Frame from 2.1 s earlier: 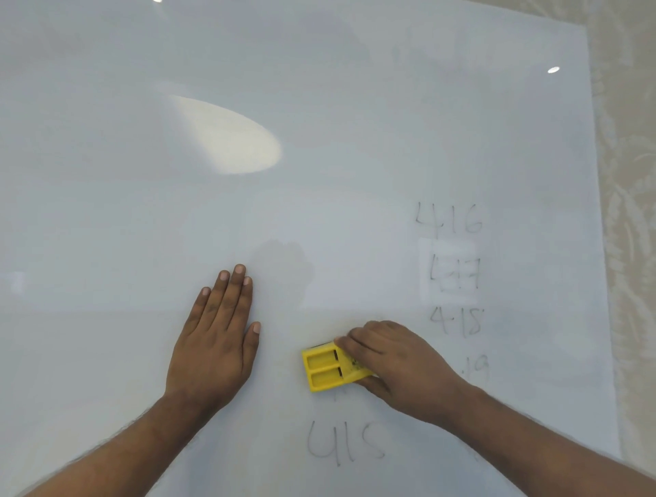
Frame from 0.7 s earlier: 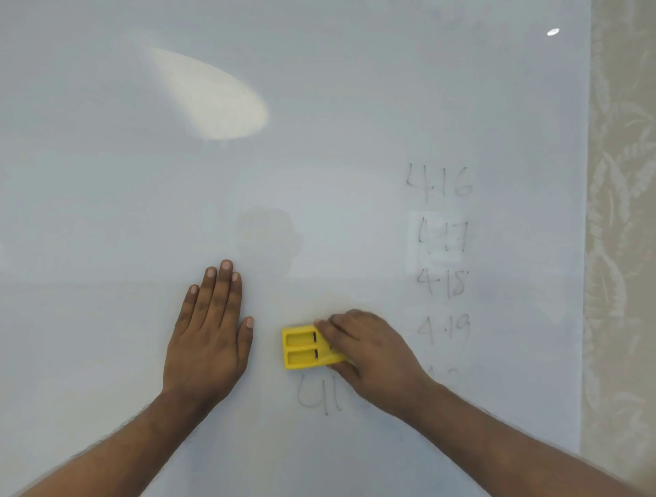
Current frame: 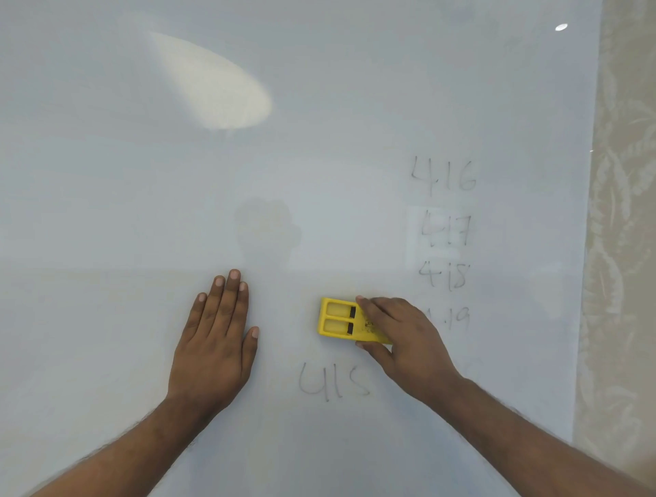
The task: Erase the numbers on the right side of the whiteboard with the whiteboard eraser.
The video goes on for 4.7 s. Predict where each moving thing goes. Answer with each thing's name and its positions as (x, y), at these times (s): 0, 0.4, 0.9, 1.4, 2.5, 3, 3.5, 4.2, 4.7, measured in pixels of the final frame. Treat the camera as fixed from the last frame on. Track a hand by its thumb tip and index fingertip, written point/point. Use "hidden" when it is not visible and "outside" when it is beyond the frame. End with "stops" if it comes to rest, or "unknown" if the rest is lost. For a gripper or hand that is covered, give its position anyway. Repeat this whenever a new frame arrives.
yellow whiteboard eraser: (361, 322) (336, 395) (322, 378) (364, 406) (314, 432) (377, 356) (440, 290) (483, 169) (467, 152)
left hand: (248, 324)/(236, 280) (249, 329)/(235, 287) (249, 331)/(236, 289) (248, 334)/(236, 291) (247, 342)/(238, 296) (249, 322)/(239, 273) (312, 272)/(301, 226) (392, 176)/(377, 130) (386, 176)/(372, 131)
right hand: (361, 342)/(359, 302) (343, 410)/(334, 369) (329, 389)/(318, 351) (374, 409)/(348, 386) (315, 448)/(312, 394) (380, 375)/(383, 328) (438, 310)/(446, 268) (479, 185)/(497, 149) (447, 160)/(460, 120)

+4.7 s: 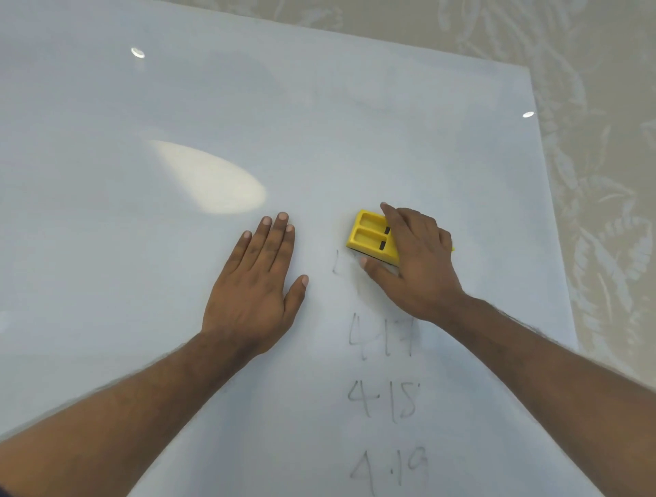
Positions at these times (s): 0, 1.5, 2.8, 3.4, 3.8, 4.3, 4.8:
yellow whiteboard eraser: (394, 244) (427, 266) (389, 320) (414, 355) (388, 363) (413, 439) (407, 397)
left hand: (299, 275)/(283, 226) (292, 283)/(279, 238) (300, 344)/(284, 295) (300, 383)/(285, 329) (299, 394)/(285, 340) (299, 404)/(284, 348) (300, 414)/(285, 358)
right hand: (369, 254)/(383, 210) (411, 269)/(416, 239) (363, 327)/(369, 289) (387, 369)/(385, 325) (362, 368)/(368, 326) (388, 456)/(380, 403) (382, 404)/(386, 358)

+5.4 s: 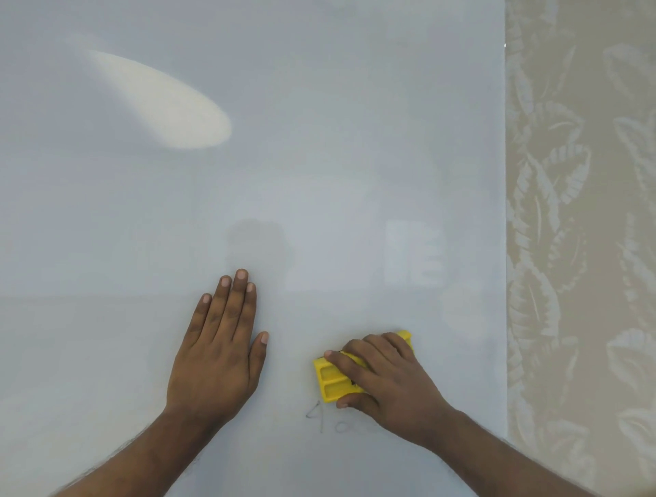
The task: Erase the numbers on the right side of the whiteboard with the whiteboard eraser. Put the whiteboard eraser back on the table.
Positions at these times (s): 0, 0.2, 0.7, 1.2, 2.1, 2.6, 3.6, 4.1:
yellow whiteboard eraser: (361, 370) (386, 337) (329, 382) (348, 429) (394, 471) (385, 488) outside outside
left hand: (257, 330)/(242, 282) (258, 334)/(243, 287) (260, 350)/(245, 303) (260, 360)/(244, 315) (260, 401)/(246, 350) outside/(320, 470) outside/(570, 480) outside
right hand: (338, 391)/(332, 347) (364, 347)/(366, 310) (300, 405)/(301, 359) (324, 460)/(316, 414) outside/(362, 458) outside/(353, 443) outside/(619, 495) outside

